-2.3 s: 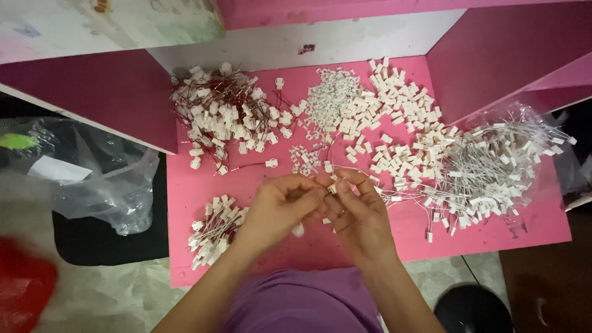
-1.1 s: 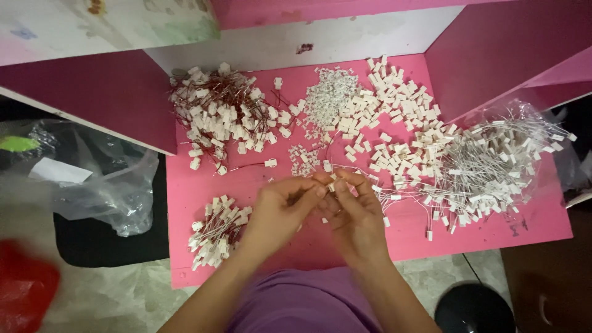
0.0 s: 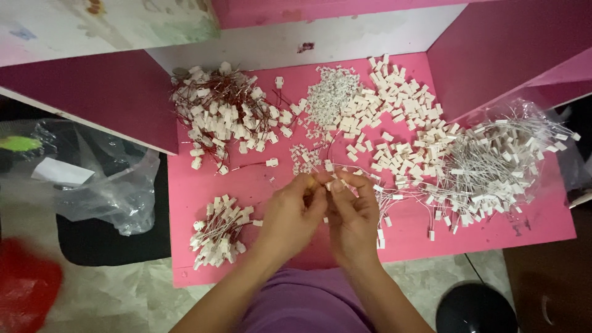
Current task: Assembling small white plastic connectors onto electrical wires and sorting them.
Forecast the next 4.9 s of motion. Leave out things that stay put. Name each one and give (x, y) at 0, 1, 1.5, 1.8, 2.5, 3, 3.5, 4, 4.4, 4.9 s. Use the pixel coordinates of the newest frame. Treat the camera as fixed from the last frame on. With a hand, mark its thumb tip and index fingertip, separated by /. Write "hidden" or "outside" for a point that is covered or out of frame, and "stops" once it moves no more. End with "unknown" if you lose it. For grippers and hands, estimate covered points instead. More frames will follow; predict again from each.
white connector with red and black wires: hidden hidden hidden hidden (326, 169) (318, 194) (314, 197) (316, 198) (304, 193) (313, 195)
small white plastic connector housing: (330, 185) (341, 191) (340, 189) (338, 187) (365, 189) (319, 187) (325, 186) (328, 187) (324, 189) (331, 190)
left hand: (322, 192)/(320, 185) (323, 194)/(322, 190) (325, 191)/(322, 186) (322, 193)/(327, 190) (297, 179)/(293, 175) (313, 190)/(311, 184) (317, 190)/(323, 180) (322, 190)/(331, 182) (321, 196)/(328, 181) (327, 200)/(329, 184)
right hand: (339, 185)/(339, 174) (345, 192)/(330, 190) (341, 189)/(330, 185) (339, 191)/(329, 185) (368, 192)/(363, 182) (327, 190)/(320, 199) (332, 190)/(322, 194) (337, 186)/(329, 192) (336, 190)/(326, 186) (347, 185)/(343, 183)

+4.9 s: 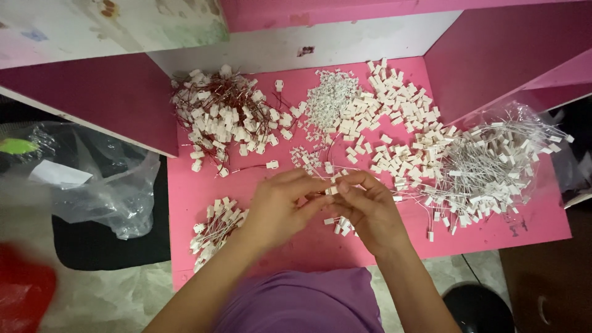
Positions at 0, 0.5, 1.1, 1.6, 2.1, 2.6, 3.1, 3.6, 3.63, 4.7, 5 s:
white connector with red and black wires: (313, 196) (313, 192) (317, 194) (329, 236) (321, 247) (312, 261) (356, 200) (355, 202) (355, 203) (336, 211) (335, 212)
small white plastic connector housing: (331, 191) (330, 187) (334, 189) (353, 204) (370, 218) (345, 238) (375, 199) (371, 200) (370, 201) (360, 205) (355, 205)
white connector with white wires: hidden hidden hidden (325, 189) (350, 197) (331, 196) (351, 185) (350, 186) (350, 186) (340, 188) (338, 190)
left hand: (328, 200)/(329, 185) (328, 194)/(331, 181) (331, 198)/(334, 184) (330, 205)/(331, 207) (336, 183)/(346, 203) (324, 172)/(336, 172) (347, 195)/(352, 196) (344, 196)/(350, 198) (344, 197)/(350, 198) (331, 192)/(333, 190) (326, 191)/(331, 194)
right hand: (347, 185)/(343, 183) (344, 184)/(339, 183) (344, 185)/(342, 182) (349, 206)/(342, 212) (364, 203)/(355, 213) (336, 225)/(324, 226) (371, 174)/(364, 171) (367, 177)/(362, 176) (366, 178)/(361, 177) (355, 183)/(351, 183) (352, 185)/(346, 185)

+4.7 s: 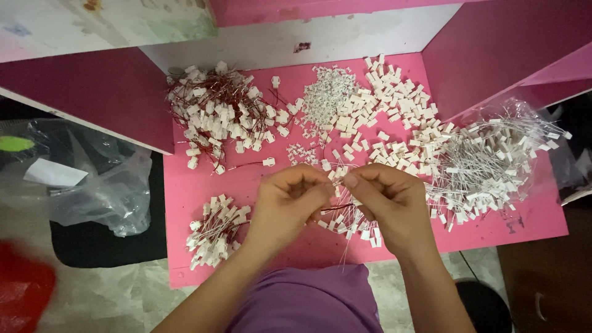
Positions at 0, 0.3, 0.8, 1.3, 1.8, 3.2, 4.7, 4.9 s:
white connector with red and black wires: (333, 208) (331, 209) (298, 166) (300, 159) (293, 153) (306, 192) (277, 223) (296, 194)
small white plastic connector housing: (357, 203) (352, 202) (346, 188) (346, 195) (337, 189) (325, 192) (321, 184) (318, 186)
white connector with white wires: (337, 185) (334, 187) (331, 194) (333, 196) (331, 192) (316, 188) (308, 184) (303, 192)
left hand: (328, 189)/(330, 187) (323, 188)/(327, 191) (322, 198)/(318, 203) (323, 196)/(318, 201) (327, 198)/(319, 201) (316, 194)/(319, 194) (312, 190)/(319, 176) (314, 196)/(320, 182)
right hand: (352, 180)/(347, 180) (348, 183)/(343, 182) (356, 185)/(344, 183) (356, 192)/(346, 188) (343, 188)/(336, 180) (336, 190)/(327, 185) (328, 183)/(320, 188) (328, 184)/(322, 179)

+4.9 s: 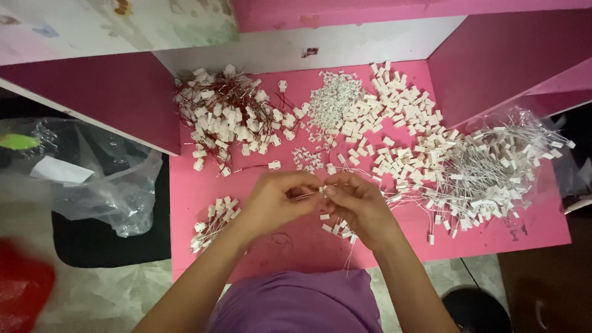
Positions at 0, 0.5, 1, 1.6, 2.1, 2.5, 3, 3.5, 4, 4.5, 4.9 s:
white connector with red and black wires: (268, 166) (268, 166) (268, 166) (271, 160) (291, 174) (301, 168) (291, 219) (294, 231) (280, 239) (275, 245) (272, 244)
small white plastic connector housing: hidden hidden hidden (348, 149) (316, 186) hidden hidden hidden (333, 189) (340, 197) (341, 201)
left hand: (318, 200)/(324, 185) (322, 202)/(323, 190) (236, 218)/(233, 214) (271, 170)/(269, 161) (301, 184)/(293, 169) (306, 180)/(310, 177) (308, 181)/(312, 175) (322, 197)/(325, 198) (311, 202)/(311, 205) (309, 215)/(304, 220) (308, 214)/(300, 219)
right hand: (333, 188)/(326, 183) (337, 182)/(336, 184) (346, 180)/(346, 182) (346, 158)/(349, 152) (315, 178)/(307, 178) (314, 188)/(309, 187) (336, 197)/(330, 193) (341, 182)/(333, 178) (340, 198)/(329, 165) (337, 208)/(328, 192) (341, 212)/(329, 198)

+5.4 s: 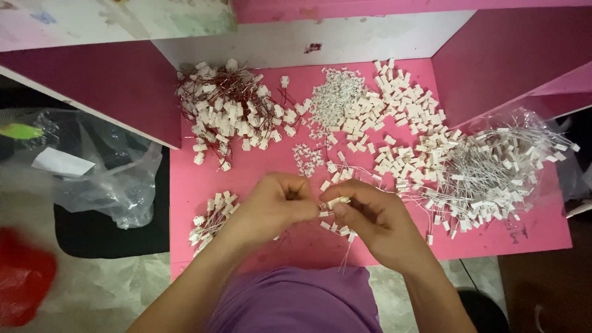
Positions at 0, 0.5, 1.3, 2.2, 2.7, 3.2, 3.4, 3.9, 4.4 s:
white connector with red and black wires: (277, 237) hidden hidden (319, 209) (327, 198) (314, 192) (317, 195) (351, 197) (382, 200)
small white plastic connector housing: (339, 202) (338, 195) (331, 201) (342, 204) (337, 197) (332, 188) (337, 188) (337, 186) (387, 189)
left hand: (315, 211)/(309, 215) (318, 205)/(318, 209) (321, 204)/(319, 208) (302, 176)/(295, 179) (324, 190)/(329, 181) (324, 193)/(326, 182) (328, 196)/(331, 181) (329, 193)/(332, 179) (331, 200)/(325, 199)
right hand: (338, 208)/(326, 200) (338, 202)/(328, 191) (330, 204)/(322, 195) (344, 196)/(340, 203) (332, 190)/(325, 194) (342, 184)/(340, 182) (349, 181)/(344, 178) (347, 177)/(345, 178) (392, 177)/(385, 179)

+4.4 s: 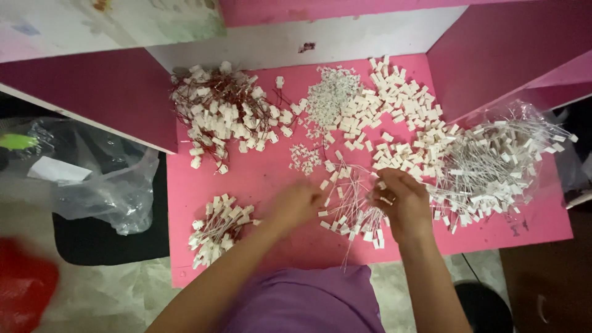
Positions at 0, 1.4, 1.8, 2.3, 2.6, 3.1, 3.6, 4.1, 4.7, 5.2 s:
white connector with red and black wires: (377, 196) (360, 264) (365, 239) (367, 244) (357, 245) (357, 209) (353, 215) hidden hidden hidden
small white plastic connector housing: (381, 185) hidden (380, 211) (378, 216) (374, 214) (367, 207) (361, 199) (343, 198) (341, 200) (334, 198)
white connector with white wires: hidden (336, 191) (329, 221) (324, 230) (346, 207) (300, 249) (351, 208) (339, 204) (326, 200) (314, 202)
left hand: (327, 198)/(321, 197) (339, 177)/(345, 178) (349, 199)/(359, 200) (350, 212)/(360, 215) (350, 207)/(355, 212) (344, 218)/(346, 226) (346, 215)/(346, 222) (337, 203)/(339, 212) (330, 209)/(327, 210) (323, 204)/(323, 201)
right hand: (386, 173)/(380, 175) (340, 227)/(334, 226) (372, 188)/(362, 184) (368, 190)/(362, 191) (365, 190)/(361, 194) (372, 180)/(359, 183) (363, 181)/(357, 184) (357, 188)/(350, 182) (353, 193)/(342, 189) (346, 191)/(337, 188)

